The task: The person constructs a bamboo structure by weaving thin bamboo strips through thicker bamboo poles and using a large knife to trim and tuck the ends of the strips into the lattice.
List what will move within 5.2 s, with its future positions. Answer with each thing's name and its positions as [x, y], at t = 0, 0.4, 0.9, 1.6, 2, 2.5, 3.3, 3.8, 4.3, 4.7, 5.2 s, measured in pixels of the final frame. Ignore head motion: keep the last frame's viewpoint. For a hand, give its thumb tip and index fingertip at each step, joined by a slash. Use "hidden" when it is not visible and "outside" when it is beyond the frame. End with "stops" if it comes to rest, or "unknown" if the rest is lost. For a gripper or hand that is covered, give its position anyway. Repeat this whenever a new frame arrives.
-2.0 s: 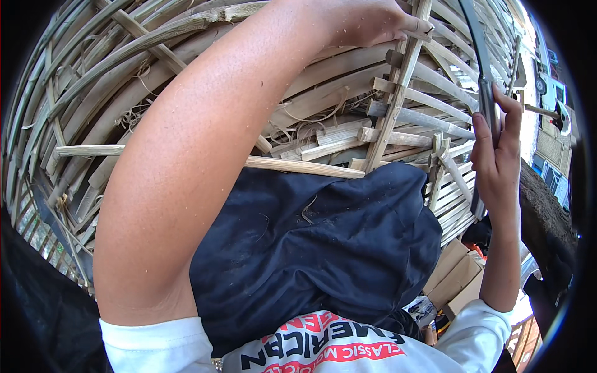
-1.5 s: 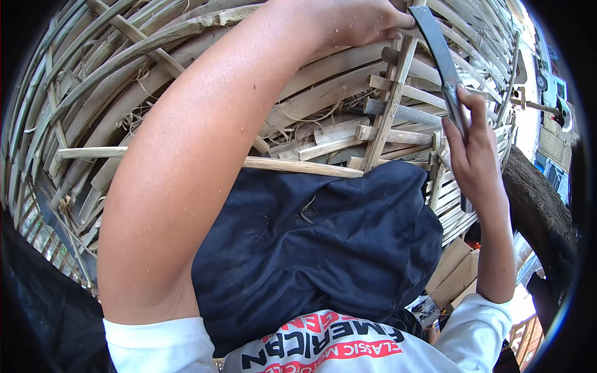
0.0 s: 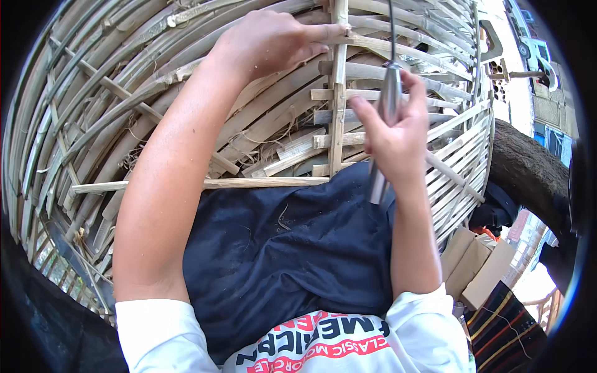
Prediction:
large knife with metal handle: [393, 75] [364, 51] [343, 42] [333, 37] [325, 39] [341, 43] [380, 83] [470, 244] [370, 316] [423, 323] [372, 301]
dark navy cloth: [285, 252] [285, 252] [285, 252] [285, 252] [285, 252] [285, 252] [285, 252] [285, 252] [281, 261] [287, 303] [277, 249]
bamboo lattice panel: [191, 51] [181, 6] outside outside [154, 2] outside [172, 26] stops
left hand: [316, 50]/[347, 33] [314, 37]/[332, 14] [321, 36]/[319, 5] [311, 40]/[314, 3] [297, 42]/[305, 5] [320, 41]/[323, 2] [228, 245]/[199, 215] [237, 338]/[207, 332] [222, 338]/[210, 344] [224, 372]/outside [219, 350]/[208, 330]
right hand: [358, 98]/[390, 74] [327, 72]/[356, 63] [317, 69]/[346, 57] [321, 61]/[340, 57] [313, 64]/[331, 60] [325, 64]/[343, 58] [358, 104]/[382, 99] [437, 252]/[450, 252] [374, 315]/[380, 316] [410, 333]/[415, 325] [366, 317]/[369, 307]

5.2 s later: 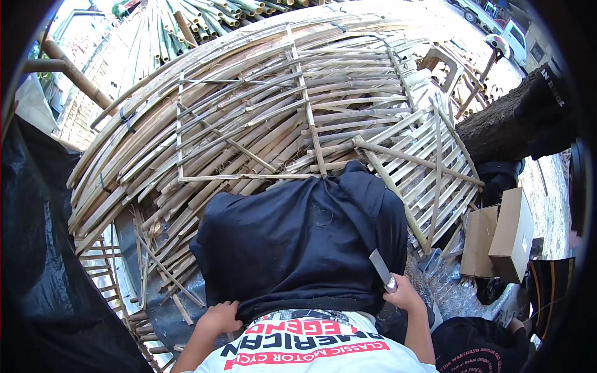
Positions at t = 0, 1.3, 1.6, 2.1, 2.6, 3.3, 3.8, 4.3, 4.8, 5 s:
large knife with metal handle: [386, 276] [349, 178] [355, 169] [355, 159] [352, 149] [336, 105] [320, 89] [335, 95] [370, 176] [374, 178]
dark navy cloth: [303, 242] [302, 224] stops
left hand: [239, 320]/[236, 302] [287, 137]/[280, 116] [288, 138]/[280, 116] [290, 142]/[280, 119] unknown
right hand: [385, 295]/[386, 286] [346, 189]/[346, 175] [348, 181]/[351, 168] [351, 170]/[352, 160] [342, 158]/[348, 151] [322, 114]/[328, 112] [313, 98]/[319, 98] [328, 105]/[331, 101] [368, 200]/[377, 178] [370, 205]/[380, 185]

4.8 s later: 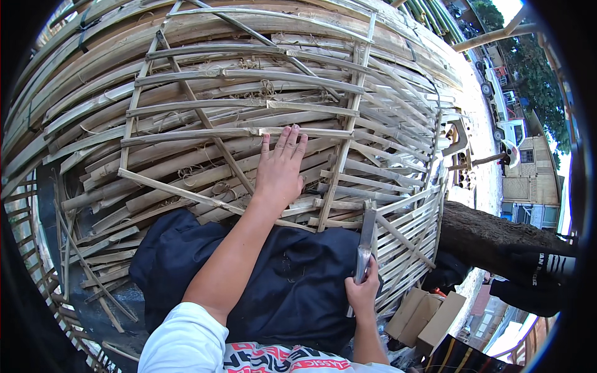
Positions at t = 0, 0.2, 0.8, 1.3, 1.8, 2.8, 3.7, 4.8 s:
large knife with metal handle: [364, 252] [369, 259] [377, 209] [376, 166] [382, 165] stops
left hand: [299, 176]/[304, 135] [300, 173]/[302, 131] [293, 172]/[299, 132] [317, 176]/[303, 132] [315, 175]/[302, 131] [347, 180]/[350, 140] [343, 182]/[350, 154] [344, 181]/[348, 156]
right hand: [353, 277]/[369, 256] [355, 285]/[371, 269] [374, 237]/[384, 220] [377, 194]/[384, 177] [387, 195]/[390, 177] [393, 193]/[396, 171] stops

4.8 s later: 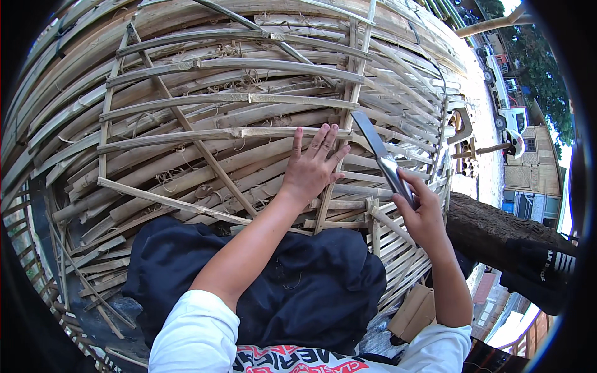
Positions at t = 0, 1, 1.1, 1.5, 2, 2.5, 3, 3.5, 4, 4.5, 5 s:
large knife with metal handle: [387, 162] [383, 167] [383, 170] [392, 164] [386, 157] [369, 110] [368, 108] [374, 170] [359, 177] [360, 161] [356, 157]
bamboo lattice panel: [231, 96] [231, 96] [231, 96] [231, 96] [231, 96] [231, 96] [231, 96] [231, 96] [231, 96] [231, 96] [239, 58]
left hand: [342, 176]/[346, 148] [341, 175]/[346, 147] [342, 175]/[347, 148] [342, 174]/[347, 146] [341, 176]/[348, 148] [335, 173]/[328, 145] [335, 172]/[325, 145] [334, 173]/[324, 148] [321, 170]/[328, 143] [323, 135]/[322, 109] [321, 127]/[322, 116]
right hand: [396, 197]/[400, 171] [390, 203]/[396, 179] [388, 206]/[392, 184] [398, 200]/[402, 177] [378, 185]/[389, 169] [342, 129]/[358, 135] [350, 130]/[360, 129] [359, 185]/[364, 182] [354, 196]/[365, 187] [352, 179]/[358, 172] [348, 177]/[351, 169]

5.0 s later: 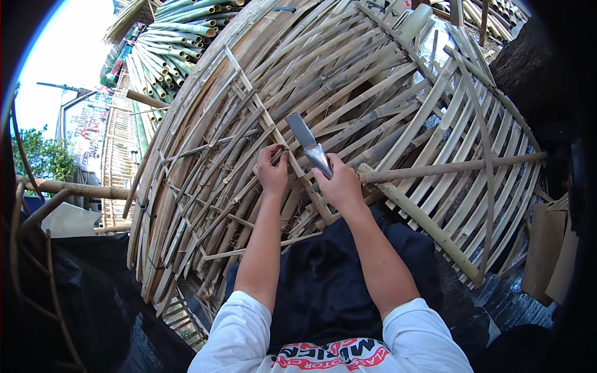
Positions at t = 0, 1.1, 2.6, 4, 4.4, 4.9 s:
large knife with metal handle: [313, 152] [306, 168] [309, 169] [311, 169] [307, 164] [314, 156]
left hand: [286, 153]/[280, 147] [282, 162]/[267, 173] [282, 170]/[273, 167] stops
right hand: [315, 172]/[326, 160] [310, 175]/[311, 183] [301, 184]/[313, 187] [305, 182]/[317, 182] [303, 176]/[307, 176] [313, 165]/[319, 168]

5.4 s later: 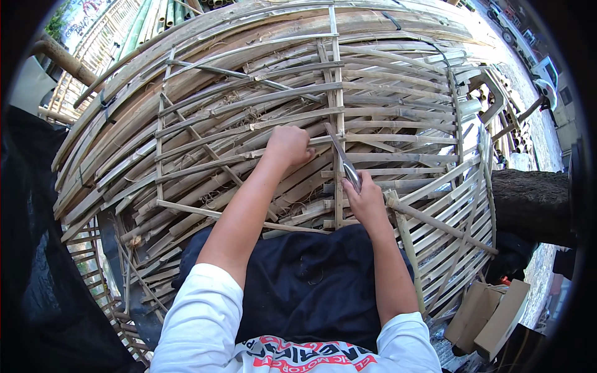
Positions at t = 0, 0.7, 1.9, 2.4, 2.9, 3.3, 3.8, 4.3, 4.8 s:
large knife with metal handle: [347, 166] [355, 158] [399, 155] [356, 161] [366, 160] [358, 158] [365, 154] [359, 169] [364, 164]
left hand: [311, 152]/[298, 146] [298, 151]/[293, 148] [306, 151]/[300, 148] [298, 150]/[292, 147] stops
right hand: [345, 180]/[355, 176] [355, 174]/[371, 174] [393, 168]/[407, 174] [358, 178]/[373, 180] [367, 173]/[383, 175] [356, 174]/[373, 177] [359, 165]/[371, 172] [362, 169]/[358, 192] [365, 164]/[360, 187]

